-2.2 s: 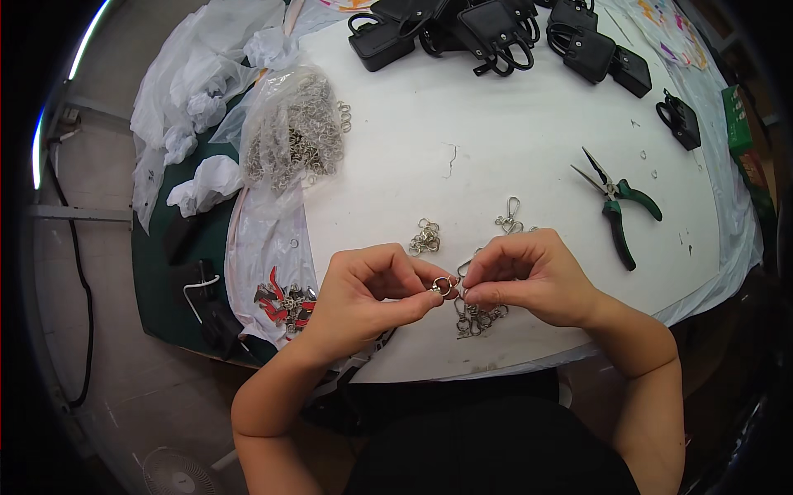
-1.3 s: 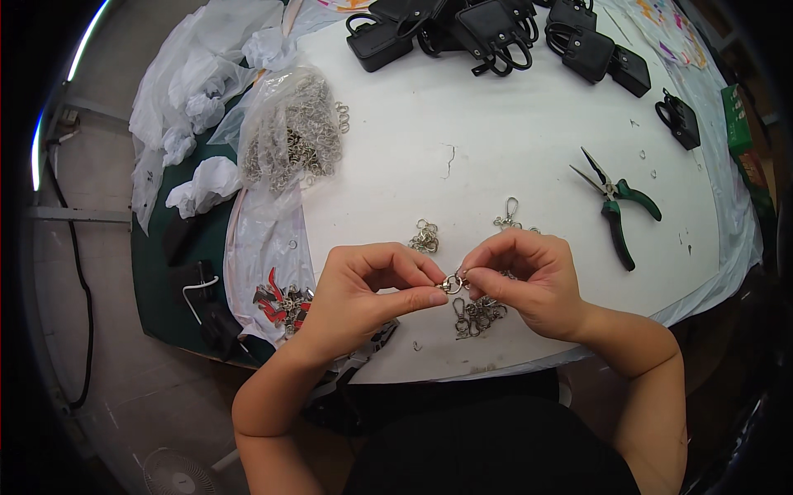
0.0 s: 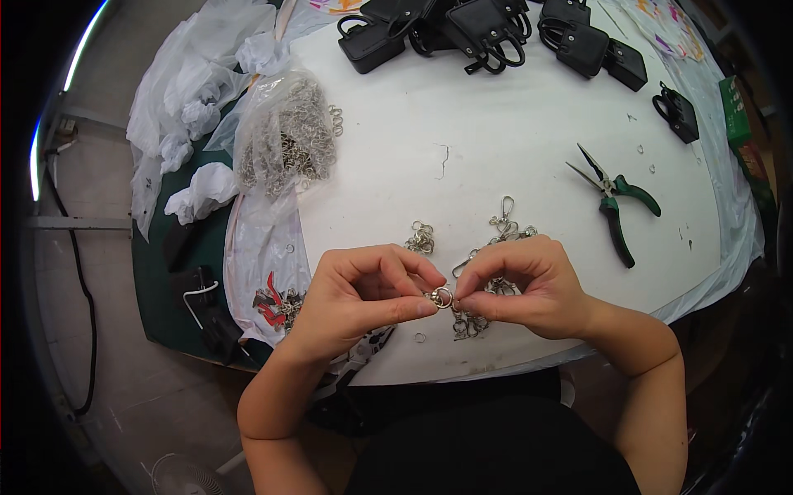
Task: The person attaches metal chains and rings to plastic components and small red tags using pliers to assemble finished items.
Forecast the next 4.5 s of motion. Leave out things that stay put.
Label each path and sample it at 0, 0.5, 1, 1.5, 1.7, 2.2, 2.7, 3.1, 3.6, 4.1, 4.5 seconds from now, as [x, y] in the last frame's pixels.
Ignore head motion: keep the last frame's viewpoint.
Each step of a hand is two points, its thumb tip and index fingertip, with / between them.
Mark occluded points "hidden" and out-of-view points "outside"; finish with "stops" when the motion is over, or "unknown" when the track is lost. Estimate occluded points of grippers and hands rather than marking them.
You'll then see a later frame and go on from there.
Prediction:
black miniature handbag: [482, 27] [482, 27] [482, 27] [482, 27] [482, 27] [482, 27] [482, 27] [482, 27] [494, 74] [468, 216] [468, 231]
silver clasp with chain and ring: [441, 297] [440, 294] [442, 303] [440, 300] [439, 297] [444, 306] [490, 249] [553, 189] [579, 188] [494, 267] [497, 263]
left hand: [429, 311]/[413, 301] [426, 307]/[411, 296] [429, 316]/[414, 305] [425, 309]/[409, 298] [423, 308]/[407, 298] [431, 318]/[414, 308] [484, 265]/[483, 250] [471, 79]/[503, 18] [512, 128]/[481, 58] [481, 258]/[445, 162] [481, 263]/[438, 172]
right hand: [466, 301]/[457, 293] [463, 304]/[455, 295] [462, 300]/[453, 291] [462, 306]/[454, 298] [462, 302]/[451, 296] [468, 295]/[465, 281] [500, 252]/[503, 238] [559, 196]/[556, 184] [588, 162]/[578, 161] [495, 268]/[511, 260] [490, 263]/[503, 256]

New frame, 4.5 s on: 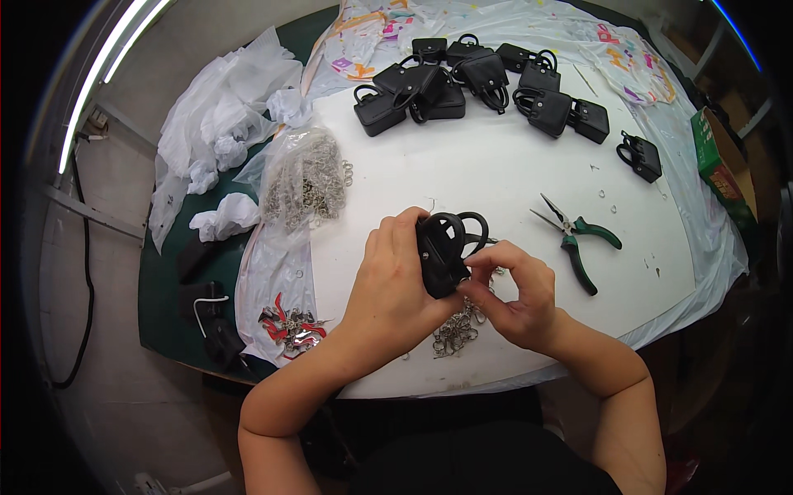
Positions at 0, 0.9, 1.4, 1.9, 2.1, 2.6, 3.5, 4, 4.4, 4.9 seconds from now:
black miniature handbag: [444, 256] [432, 313] [384, 344] [372, 349] [369, 345] [364, 331] [340, 351] [392, 346] [347, 321] [348, 291]
gray and black combination pliers: [349, 368] [348, 368] [311, 377] [349, 379] [351, 375] [326, 358] [322, 369] [330, 371] [352, 366] [351, 373]
green needle-nose pliers: [574, 235] [574, 235] [574, 235] [574, 235] [574, 235] [590, 230] [452, 350] [478, 329] [436, 308] [584, 245]
silver clasp with chain and ring: [466, 281] hidden hidden hidden hidden [409, 334] [403, 341] hidden hidden hidden
left hand: [456, 287]/[423, 213] [365, 379]/[338, 357] [319, 399]/[298, 387] [333, 400]/[308, 382] [328, 400]/[303, 385] [316, 372]/[305, 342] [303, 379]/[291, 343] [339, 392]/[309, 360] [371, 381]/[336, 340] [375, 319]/[367, 263]
right hand: [461, 283]/[469, 273] [474, 296]/[473, 294] [431, 331]/[428, 329] [410, 361]/[413, 355] [414, 368]/[414, 344] [587, 249]/[603, 214] [473, 387]/[463, 319] [503, 360]/[495, 294] [464, 340]/[456, 276] [587, 257]/[601, 222]

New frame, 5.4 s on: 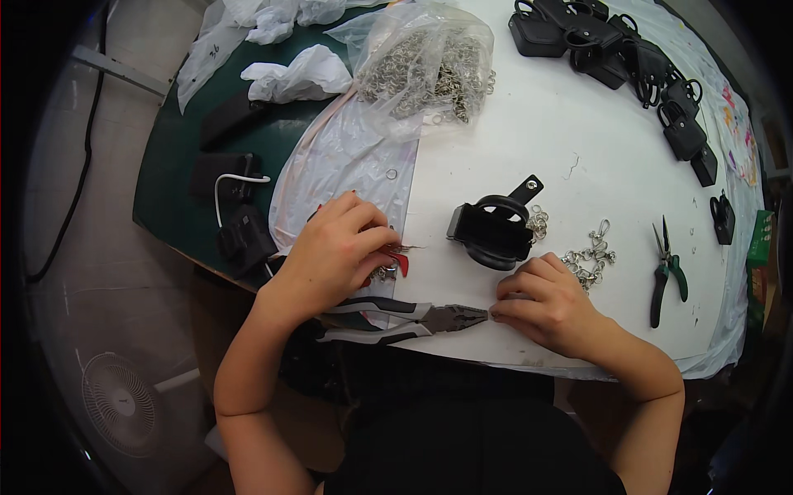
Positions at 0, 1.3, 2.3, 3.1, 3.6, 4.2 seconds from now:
black miniature handbag: [492, 231] [492, 231] [484, 281] [494, 291] [500, 296] [501, 280]
red high-heel charm with chain: [395, 261] [424, 275] hidden hidden hidden hidden
small silver jump ring: [492, 314] [474, 321] [528, 287] [510, 260] [514, 258] [520, 282]
left hand: [383, 262]/[391, 241] [417, 292]/[411, 265] [479, 264]/[484, 238] [490, 268]/[486, 242] [500, 283]/[498, 255] [503, 293]/[508, 282]
right hand: [505, 317]/[498, 308] [480, 318]/[484, 303] [527, 291]/[531, 278] [509, 268]/[506, 249] [512, 270]/[511, 249] [521, 282]/[535, 279]

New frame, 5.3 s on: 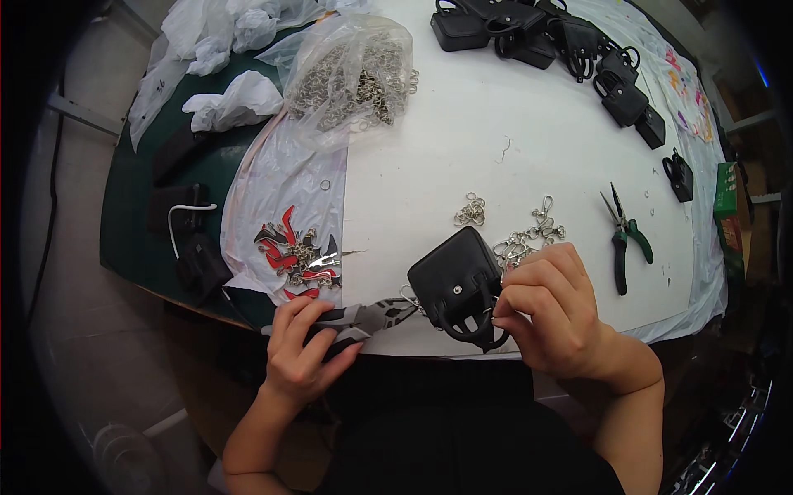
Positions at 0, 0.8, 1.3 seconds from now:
gray and black combination pliers: [351, 323] [378, 350] [365, 337]
small silver jump ring: [492, 314] [480, 348] [469, 336]
left hand: [351, 345]/[330, 334] [340, 378]/[316, 360] [334, 357]/[312, 337]
right hand: [491, 313]/[504, 303] [483, 342]/[494, 335] [538, 288]/[568, 235]

